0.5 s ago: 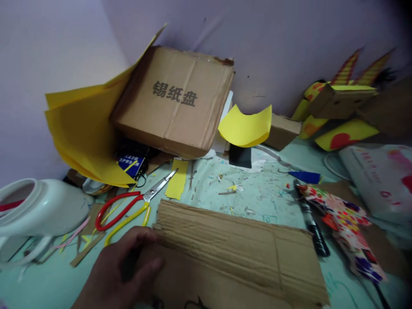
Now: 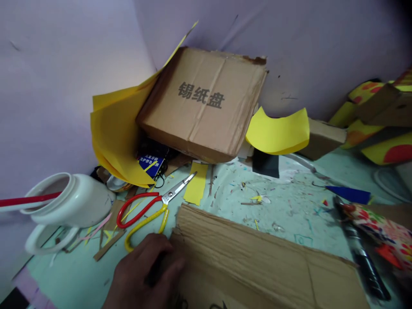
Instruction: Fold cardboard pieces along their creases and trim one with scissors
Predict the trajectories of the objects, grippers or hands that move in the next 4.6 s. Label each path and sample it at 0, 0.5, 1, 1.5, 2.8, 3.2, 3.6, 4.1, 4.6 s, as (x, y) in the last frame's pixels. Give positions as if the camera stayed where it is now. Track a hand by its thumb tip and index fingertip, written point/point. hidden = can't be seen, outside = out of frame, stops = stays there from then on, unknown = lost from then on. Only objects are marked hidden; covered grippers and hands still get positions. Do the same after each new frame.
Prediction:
creased brown cardboard sheet with black print: (261, 270) outside outside (253, 302) (251, 288) (249, 293) outside (254, 305) outside
left hand: (181, 258)/(174, 255) (178, 256)/(179, 260) (171, 256)/(165, 274) (169, 256)/(162, 278) (177, 238)/(172, 231) (176, 239)/(172, 233) (178, 288)/(179, 254) (178, 283)/(177, 247) (181, 295)/(174, 263)

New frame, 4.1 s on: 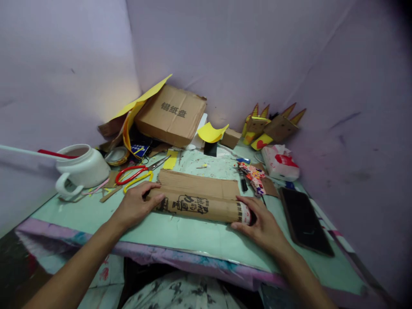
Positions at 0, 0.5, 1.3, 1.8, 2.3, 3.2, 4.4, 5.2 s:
creased brown cardboard sheet with black print: (200, 197) (199, 197) (196, 192) (194, 196) (197, 218) (199, 230) (201, 202) (171, 179)
left hand: (164, 193)/(161, 187) (166, 194)/(161, 190) (154, 202)/(153, 196) (159, 207)/(144, 199) (145, 213)/(147, 196) (135, 208)/(144, 211) (171, 207)/(173, 191) (174, 210)/(177, 196)
right hand: (233, 222)/(237, 198) (233, 222)/(239, 200) (248, 219)/(261, 202) (259, 215)/(271, 197) (275, 232)/(276, 226) (261, 227)/(265, 226) (230, 229)/(241, 195) (221, 211)/(200, 209)

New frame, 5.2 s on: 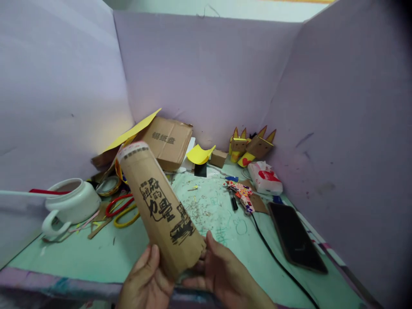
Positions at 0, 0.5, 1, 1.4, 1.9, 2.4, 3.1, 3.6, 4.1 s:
creased brown cardboard sheet with black print: (160, 208) (170, 217) (179, 220) (181, 217) (184, 215) (192, 224) (194, 228) (195, 225) (195, 220)
left hand: (161, 240)/(167, 224) (198, 260)/(196, 266) unknown
right hand: (207, 236)/(189, 236) (212, 217)/(213, 208) (214, 307)/(195, 252) (198, 271)/(200, 234) (205, 246)/(195, 231) (215, 267)/(200, 257) (209, 265)/(194, 251) (223, 256)/(208, 256) (227, 239)/(228, 249)

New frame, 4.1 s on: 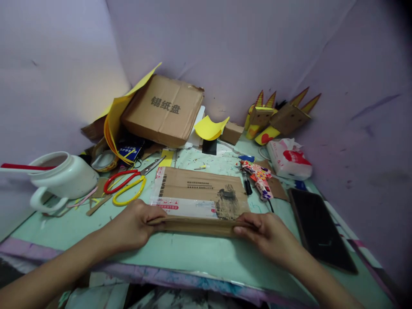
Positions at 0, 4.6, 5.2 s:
creased brown cardboard sheet with black print: (201, 204) (202, 225) (198, 223)
left hand: (162, 223)/(165, 228) (137, 225)/(155, 235) (153, 212)/(154, 216)
right hand: (238, 227)/(237, 236) (260, 256)/(258, 268) (210, 281)/(211, 237)

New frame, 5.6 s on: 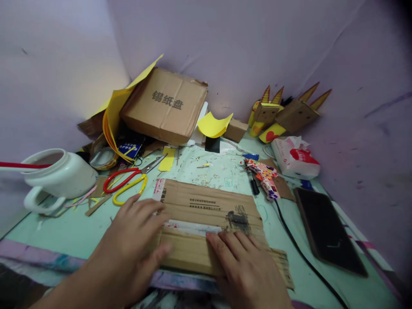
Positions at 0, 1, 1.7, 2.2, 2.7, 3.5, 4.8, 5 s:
creased brown cardboard sheet with black print: (206, 230) (202, 222) (201, 218) (206, 213) (204, 215) (207, 206) (206, 218) (206, 227)
left hand: (167, 238)/(174, 221) (183, 279)/(193, 281) (188, 266)/(190, 271) (193, 245)/(184, 257) (184, 264)/(200, 248) (200, 228)/(201, 222) (185, 216)/(178, 229) (192, 227)/(186, 218)
right hand: (218, 251)/(208, 236) (204, 278)/(209, 280) (222, 268)/(226, 274) (214, 238)/(223, 254) (209, 261)/(214, 239) (211, 239)/(213, 223) (240, 261)/(223, 237) (227, 286)/(223, 265)

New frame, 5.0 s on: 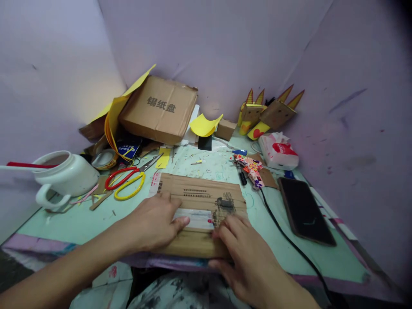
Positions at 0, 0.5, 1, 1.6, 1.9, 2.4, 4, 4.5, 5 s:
creased brown cardboard sheet with black print: (198, 213) (201, 224) (196, 212) (200, 210) (201, 210) (200, 204) (193, 207) (195, 201) (199, 206)
left hand: (185, 212)/(181, 207) (183, 235)/(178, 233) (161, 206)/(155, 212) (159, 199)/(159, 205) (158, 217)/(166, 206) (164, 192)/(161, 201) (161, 201)/(147, 185) unknown
right hand: (217, 259)/(213, 242) (221, 283)/(210, 285) (218, 222)/(219, 225) (227, 247)/(225, 222) (230, 244)/(227, 219) (227, 234)/(222, 214) (230, 235)/(233, 210) (265, 224)/(262, 191) (253, 219)/(261, 205)

